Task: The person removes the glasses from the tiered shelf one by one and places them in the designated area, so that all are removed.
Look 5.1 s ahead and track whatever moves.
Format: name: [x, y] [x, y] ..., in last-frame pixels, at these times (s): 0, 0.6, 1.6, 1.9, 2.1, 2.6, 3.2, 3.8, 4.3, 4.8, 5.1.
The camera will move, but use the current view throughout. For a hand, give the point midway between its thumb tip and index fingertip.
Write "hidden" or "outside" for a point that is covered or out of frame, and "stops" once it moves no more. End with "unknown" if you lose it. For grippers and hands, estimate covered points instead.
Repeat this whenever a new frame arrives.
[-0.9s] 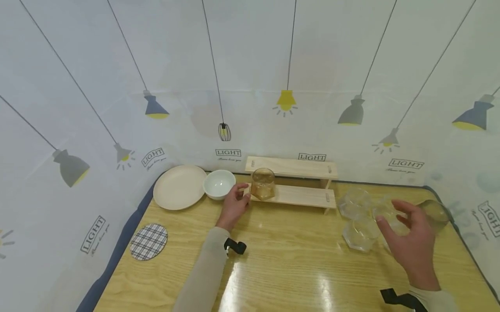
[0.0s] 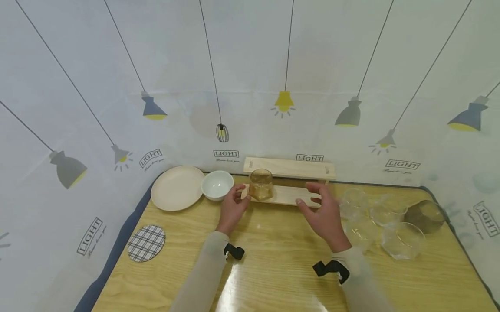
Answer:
amber faceted glass: [261, 185] [261, 185] [269, 190] [279, 197] [291, 202] [328, 218] [378, 225] [427, 226] [452, 236] [453, 246] [444, 250]
right hand: [300, 190] [269, 182] [268, 186] [277, 195] [288, 200] [326, 214] [374, 222] [425, 220] [453, 232] [452, 238] [441, 242]

